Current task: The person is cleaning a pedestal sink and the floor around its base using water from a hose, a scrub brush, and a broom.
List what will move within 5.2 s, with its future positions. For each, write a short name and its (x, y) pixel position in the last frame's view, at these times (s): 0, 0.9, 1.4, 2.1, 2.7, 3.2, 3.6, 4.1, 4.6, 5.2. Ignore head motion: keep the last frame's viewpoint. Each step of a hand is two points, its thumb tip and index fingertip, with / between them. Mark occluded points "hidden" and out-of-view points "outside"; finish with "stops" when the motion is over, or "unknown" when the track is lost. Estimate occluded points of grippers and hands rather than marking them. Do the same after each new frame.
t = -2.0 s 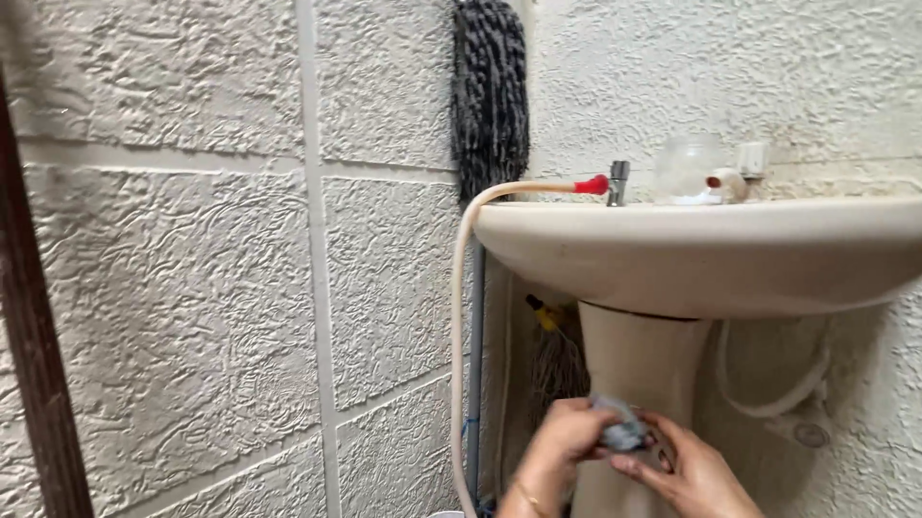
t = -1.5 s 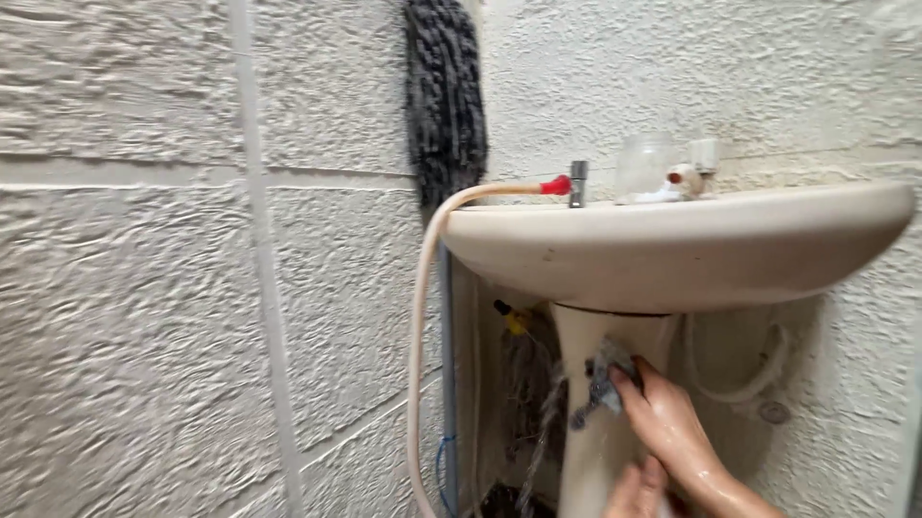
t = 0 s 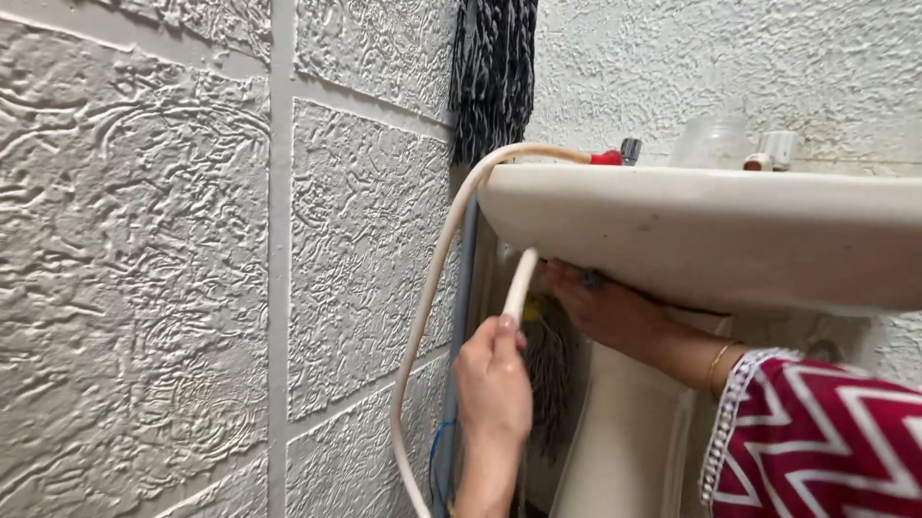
beige hose with red connector: (399, 403) (415, 398) (427, 388) (422, 407) (420, 397) (428, 391) (424, 380) (452, 324) (458, 303) (462, 287)
grey scrubbing rag: (588, 278) (633, 296) (649, 286) (695, 311) (702, 276) (721, 301) (670, 275) (686, 275) (710, 238) (673, 215)
left hand: (499, 320)/(515, 352) (524, 315)/(529, 357) (530, 311)/(534, 350) (522, 315)/(527, 352) (534, 315)/(536, 358) (529, 306)/(534, 346) (523, 317)/(527, 354) (526, 308)/(528, 327) (510, 311)/(516, 345) (502, 307)/(506, 342)
right hand: (578, 292)/(549, 261) (619, 308)/(586, 281) (608, 306)/(580, 275) (656, 322)/(613, 289) (627, 304)/(583, 270) (663, 325)/(625, 289) (610, 305)/(571, 268) (628, 307)/(586, 268) (625, 270)/(587, 226) (596, 241)/(576, 189)

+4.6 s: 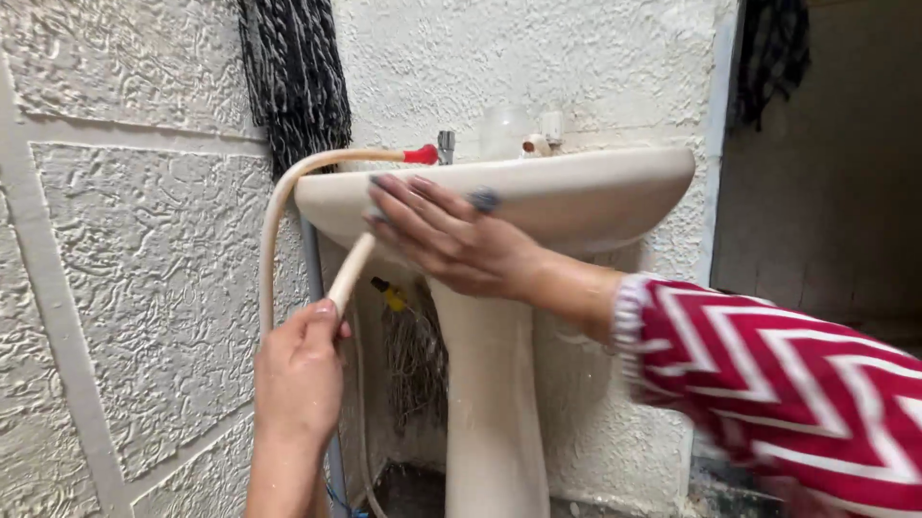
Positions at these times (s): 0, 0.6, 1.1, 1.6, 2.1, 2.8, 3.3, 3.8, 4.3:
beige hose with red connector: (267, 309) (279, 293) (269, 294) (273, 320) (228, 419) (288, 356) (347, 359) (349, 359) (325, 349)
grey scrubbing rag: (480, 201) (449, 187) (524, 160) (542, 224) (554, 268) (427, 279) hidden hidden hidden
left hand: (323, 305)/(343, 335) (323, 303)/(340, 335) (319, 304)/(336, 332) (336, 309)/(349, 344) (361, 307)/(374, 337) (371, 308)/(377, 321) (438, 299)/(439, 333) (447, 308)/(443, 333) (436, 318)/(435, 338)
right hand: (420, 243)/(375, 211) (391, 222)/(360, 177) (527, 183)/(523, 135) (530, 255)/(484, 251) (491, 300)/(447, 283) (468, 299)/(429, 280) (506, 292)/(471, 278) (509, 290)/(480, 272) (501, 274)/(464, 262)

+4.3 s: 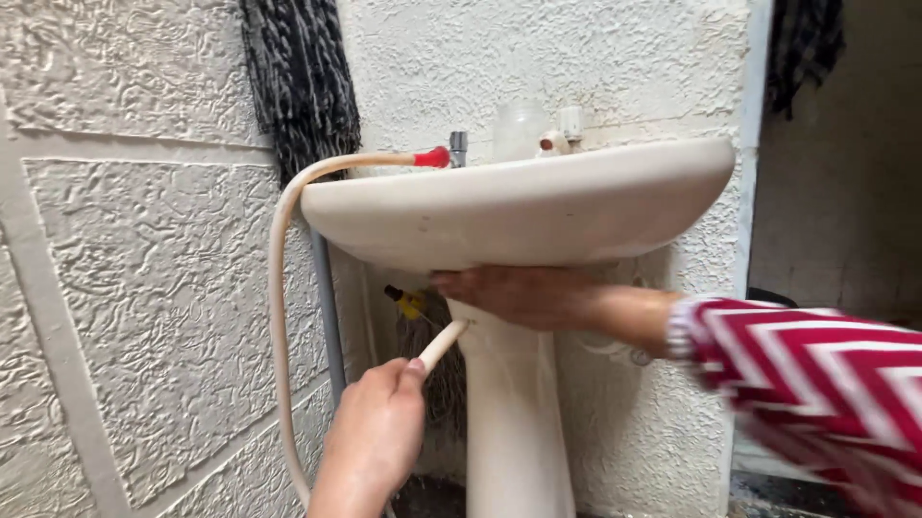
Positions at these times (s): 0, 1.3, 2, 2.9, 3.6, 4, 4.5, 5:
beige hose with red connector: (284, 403) (290, 353) (392, 357) (528, 283) (575, 332) (569, 386) (566, 368) (543, 375)
grey scrubbing rag: hidden (587, 405) (582, 433) (677, 249) (613, 277) (608, 275) (603, 272) (525, 305)
left hand: (416, 359)/(420, 379) (608, 455)/(594, 458) (573, 409)/(559, 403) (626, 276)/(653, 251) (567, 304)/(595, 287) (615, 300)/(602, 284) (599, 305)/(592, 285) (517, 352)/(538, 311)
right hand: (501, 297)/(456, 286) (617, 392)/(583, 401) (642, 395)/(625, 373) (715, 301)/(698, 286) (739, 303)/(718, 298) (723, 309)/(699, 306) (716, 317)/(691, 312) (697, 334)/(672, 331)

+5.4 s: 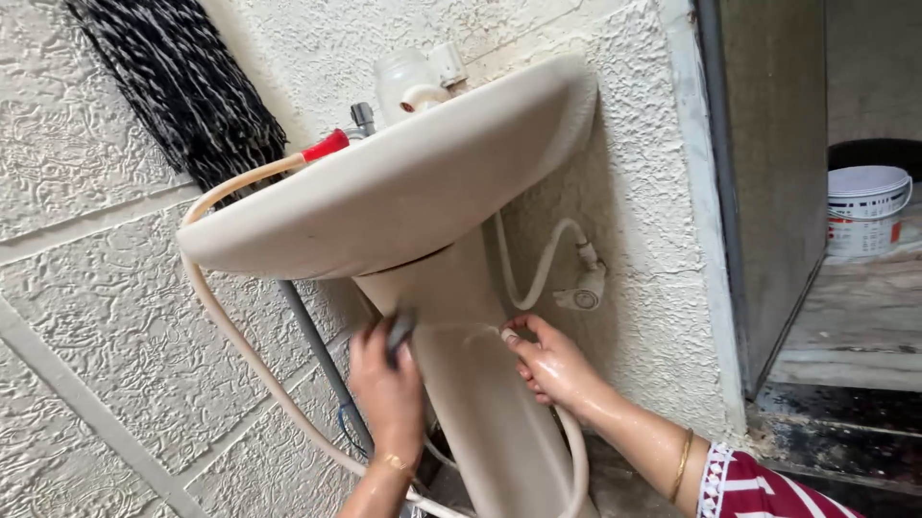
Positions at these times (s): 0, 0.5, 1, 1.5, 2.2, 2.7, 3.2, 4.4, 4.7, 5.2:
beige hose with red connector: (310, 429) (287, 431) (308, 418) (329, 459) (303, 377) (263, 474) (288, 480) (286, 463) (313, 455) (345, 468)
grey scrubbing rag: (399, 331) (471, 323) (464, 258) (547, 415) (440, 400) (401, 313) (440, 386) (373, 286) (354, 261) (449, 387)
left hand: (400, 338)/(397, 322) (484, 361)/(497, 336) (477, 312)/(487, 284) (549, 448)/(552, 437) (432, 395)/(421, 383) (406, 310)/(406, 300) (424, 376)/(427, 378) (405, 308)/(365, 282) (382, 279)/(361, 251) (461, 403)/(457, 387)
right hand: (508, 337)/(504, 338) (528, 334)/(524, 328) (528, 335)/(523, 330) (538, 337)/(533, 333) (480, 343)/(480, 335) (391, 335)/(390, 307) (357, 328)/(357, 308) (429, 292)/(430, 270) (453, 282)/(464, 262) (480, 336)/(487, 321)

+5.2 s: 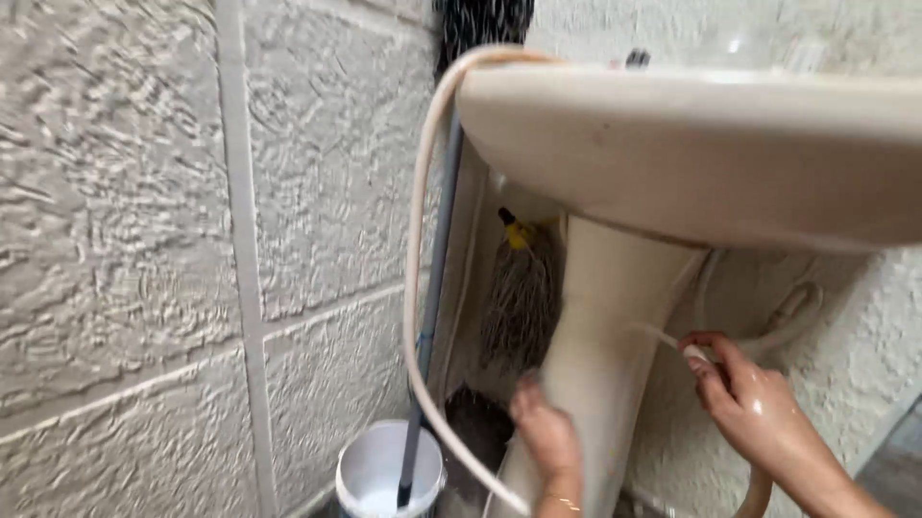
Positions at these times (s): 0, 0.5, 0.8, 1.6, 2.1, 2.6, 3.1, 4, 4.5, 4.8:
beige hose with red connector: (432, 414) (427, 462) (443, 471) (639, 490) (880, 311) outside outside outside hidden outside
grey scrubbing rag: (529, 378) (523, 377) outside outside (848, 505) (890, 449) outside (853, 149) (731, 51) (699, 26)
left hand: (539, 401)/(535, 383) (528, 406)/(535, 385) outside outside (852, 509)/(829, 483) (869, 420)/(817, 407) outside/(898, 355) outside/(798, 145) outside (734, 41)/(705, 41)
right hand: (693, 358)/(691, 344) (669, 430)/(662, 429) outside outside outside outside unknown

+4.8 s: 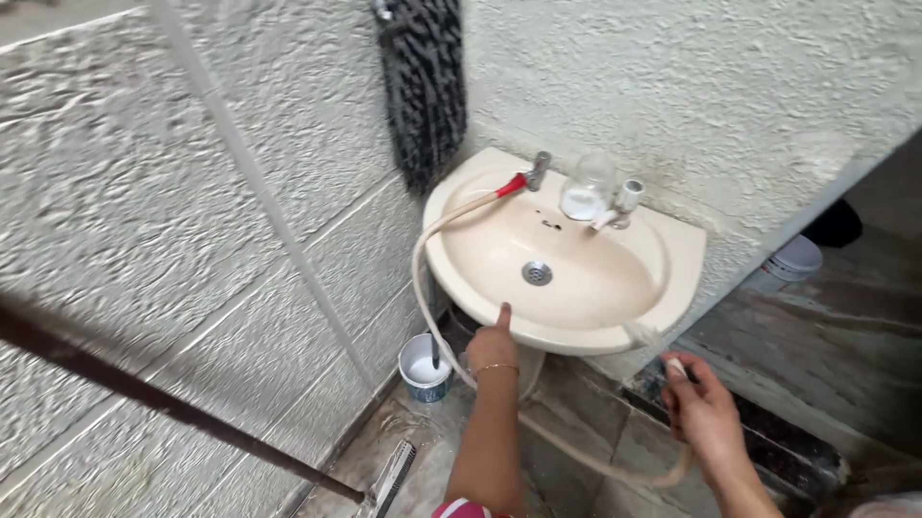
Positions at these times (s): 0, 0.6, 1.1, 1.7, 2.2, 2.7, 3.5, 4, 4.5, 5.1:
beige hose with red connector: (455, 366) (451, 335) (454, 212) (448, 242) (430, 230) (429, 268) (448, 316) (473, 301) (449, 297) (450, 280)
grey scrubbing rag: (496, 339) (504, 270) (537, 267) (511, 255) (548, 315) (525, 308) (444, 254) (453, 255) (507, 265) (572, 278)
left hand: (509, 340)/(514, 308) (513, 275)/(497, 261) (550, 296)/(544, 278) (540, 279)/(524, 258) (548, 320)/(539, 313) (521, 316)/(519, 319) (458, 284)/(462, 278) (482, 281)/(476, 264) (461, 269)/(438, 290) (582, 279)/(576, 274)
right hand: (665, 369)/(655, 363) (600, 294)/(594, 285) (596, 277)/(589, 271) (590, 270)/(587, 270) (586, 269)/(585, 267) (582, 260)/(583, 259) (576, 315)/(571, 311) (512, 276)/(512, 269) (548, 285)/(546, 277) (720, 285)/(718, 279)

